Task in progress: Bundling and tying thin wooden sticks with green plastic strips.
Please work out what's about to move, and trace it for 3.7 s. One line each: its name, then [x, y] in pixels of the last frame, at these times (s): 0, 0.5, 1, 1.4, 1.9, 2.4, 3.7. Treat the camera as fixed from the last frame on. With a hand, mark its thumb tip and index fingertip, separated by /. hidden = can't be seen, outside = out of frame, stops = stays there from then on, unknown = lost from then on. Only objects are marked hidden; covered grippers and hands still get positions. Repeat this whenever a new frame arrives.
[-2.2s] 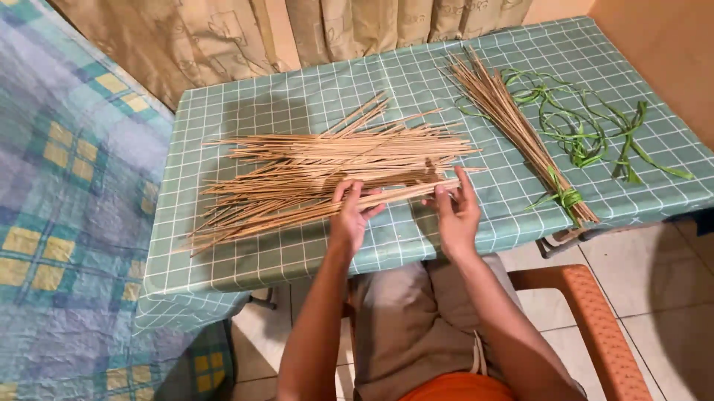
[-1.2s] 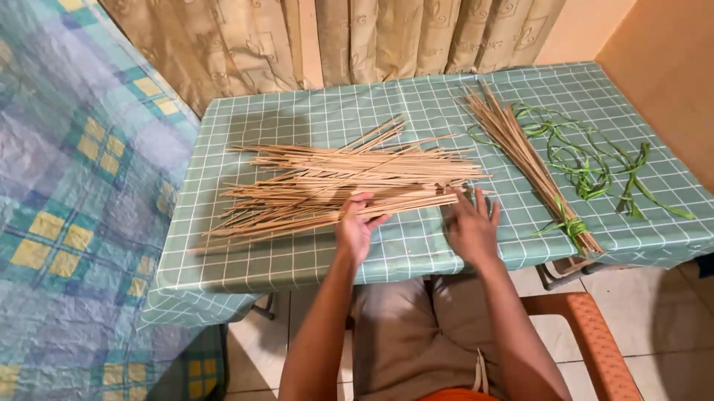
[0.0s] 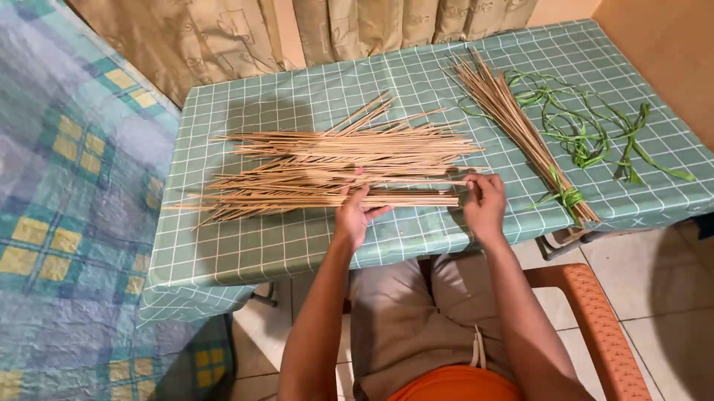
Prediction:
thin wooden stick: hidden hidden hidden hidden hidden [337, 193] [356, 177]
left hand: [366, 183]/[356, 171] [353, 180]/[357, 183] [357, 181]/[357, 184] [358, 181]/[358, 185] [362, 182]/[363, 185] [344, 178]/[343, 175] [372, 186]/[369, 170]
right hand: [471, 184]/[465, 183] [466, 190]/[454, 184] [460, 183]/[484, 167] [457, 184]/[457, 175] [459, 188]/[459, 175] [439, 203]/[440, 190] [484, 178]/[486, 174]

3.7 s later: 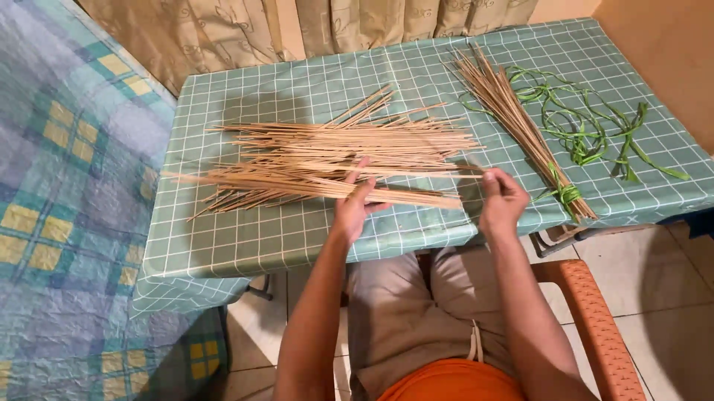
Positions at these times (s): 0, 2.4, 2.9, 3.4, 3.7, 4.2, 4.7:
untied bunch of thin wooden sticks: [324, 188] [311, 190] [309, 192] [310, 195] [316, 198] [340, 199] [340, 200]
left hand: [373, 179]/[370, 162] [361, 177]/[362, 178] [360, 178]/[363, 179] [358, 178]/[365, 181] [344, 171]/[357, 174] [372, 178]/[380, 182] [375, 180]/[382, 168]

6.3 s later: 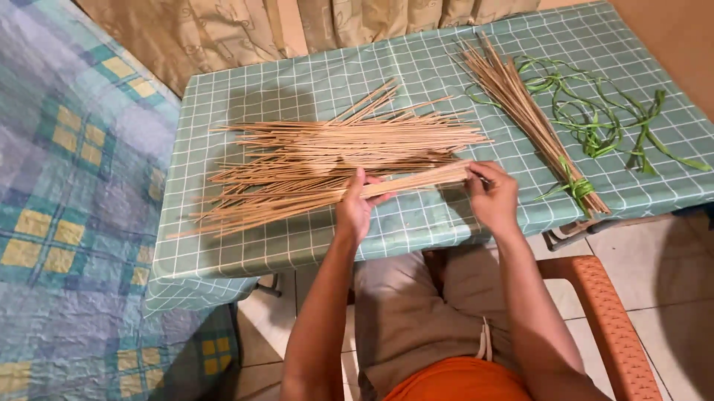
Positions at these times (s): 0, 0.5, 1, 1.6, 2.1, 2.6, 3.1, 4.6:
pair of thin wooden sticks: hidden hidden hidden hidden hidden [379, 133] [364, 150] hidden
left hand: [358, 171]/[374, 181] [354, 170]/[363, 165] [354, 168]/[352, 151] [359, 171]/[367, 177] [355, 170]/[360, 176] [359, 169]/[366, 177] [367, 172]/[376, 171] [388, 182]/[402, 195]
right hand: [468, 174]/[466, 165] [477, 180]/[470, 181] [479, 174]/[476, 169] [480, 172]/[473, 157] [479, 176]/[478, 175] [506, 167]/[501, 165] [497, 175]/[491, 171] [472, 180]/[490, 145]

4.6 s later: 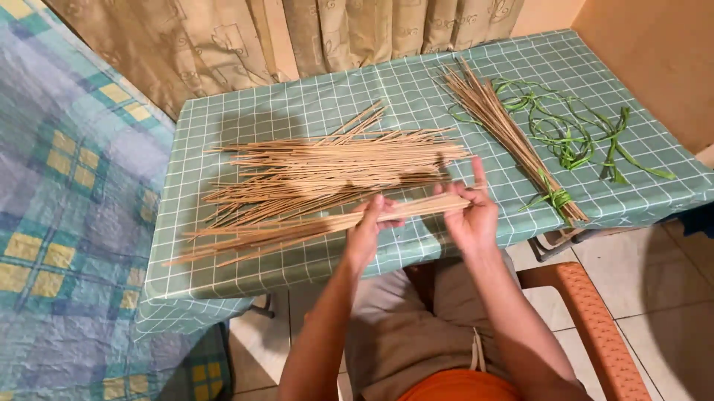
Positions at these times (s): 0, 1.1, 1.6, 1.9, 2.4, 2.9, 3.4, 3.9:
pair of thin wooden sticks: hidden hidden [359, 174] [362, 135] [349, 173] [338, 198] hidden hidden
left hand: [380, 197]/[394, 209] [345, 199]/[354, 183] [349, 199]/[358, 186] [357, 193]/[362, 174] [358, 194]/[366, 181] [371, 200]/[378, 190] [337, 188]/[357, 202] [366, 195]/[390, 210]
right hand: [460, 193]/[474, 161] [456, 189]/[445, 174] [477, 183]/[473, 179] [490, 182]/[486, 176] [470, 184]/[465, 180] [463, 195]/[459, 191] [461, 181]/[456, 177] [456, 180]/[456, 171]

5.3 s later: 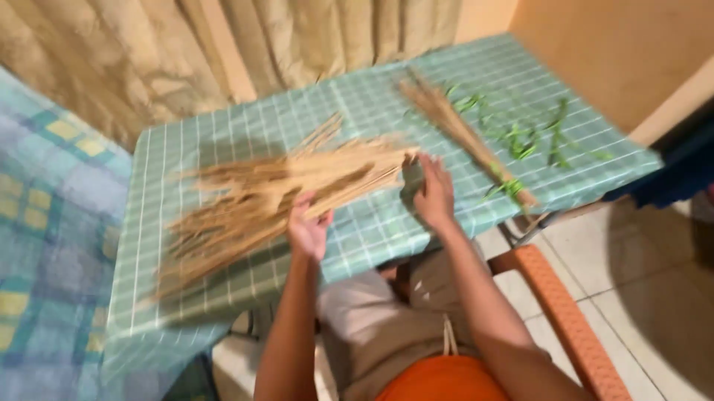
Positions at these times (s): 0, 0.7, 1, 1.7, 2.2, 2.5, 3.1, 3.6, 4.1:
pair of thin wooden sticks: hidden hidden hidden hidden hidden hidden hidden [309, 170] [296, 195]
left hand: [306, 203]/[309, 195] [323, 199]/[333, 191] [333, 200]/[327, 176] [321, 193]/[329, 197] [297, 194]/[308, 199] [301, 194]/[312, 198] [307, 194]/[319, 198] [316, 193]/[326, 190] [327, 192]/[329, 186]
right hand: [421, 191]/[421, 156] [423, 173]/[420, 168] [428, 174]/[422, 174] [415, 178]/[413, 175] [433, 169]/[436, 162] [427, 179]/[423, 167] [419, 193]/[412, 183] [427, 175]/[422, 176] [418, 178]/[413, 178]

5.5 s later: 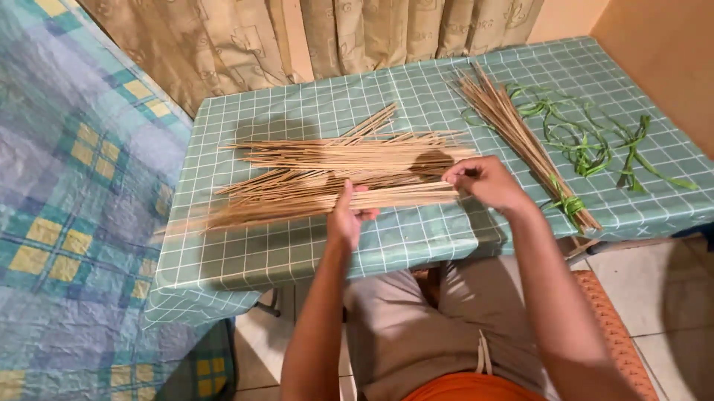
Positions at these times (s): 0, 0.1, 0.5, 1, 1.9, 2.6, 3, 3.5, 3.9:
untied bunch of thin wooden sticks: [318, 205] [326, 200] [334, 208] [363, 212] [305, 212] [320, 208] [300, 204] stops
thin wooden stick: hidden hidden hidden hidden hidden hidden [391, 109] [347, 159] [334, 184]
left hand: [348, 184]/[363, 188] [341, 181]/[357, 184] [371, 184]/[385, 189] [387, 187]/[382, 173] [332, 186]/[330, 173] [345, 190]/[349, 180] [333, 183]/[331, 162] [326, 183]/[336, 177] [338, 188]/[337, 171]
right hand: [450, 181]/[444, 177] [459, 155]/[460, 154] [462, 166]/[461, 151] [520, 179]/[488, 174] [487, 175]/[485, 162] [454, 196]/[449, 194] [486, 177]/[482, 169] [461, 181]/[450, 176] [445, 192]/[429, 185]

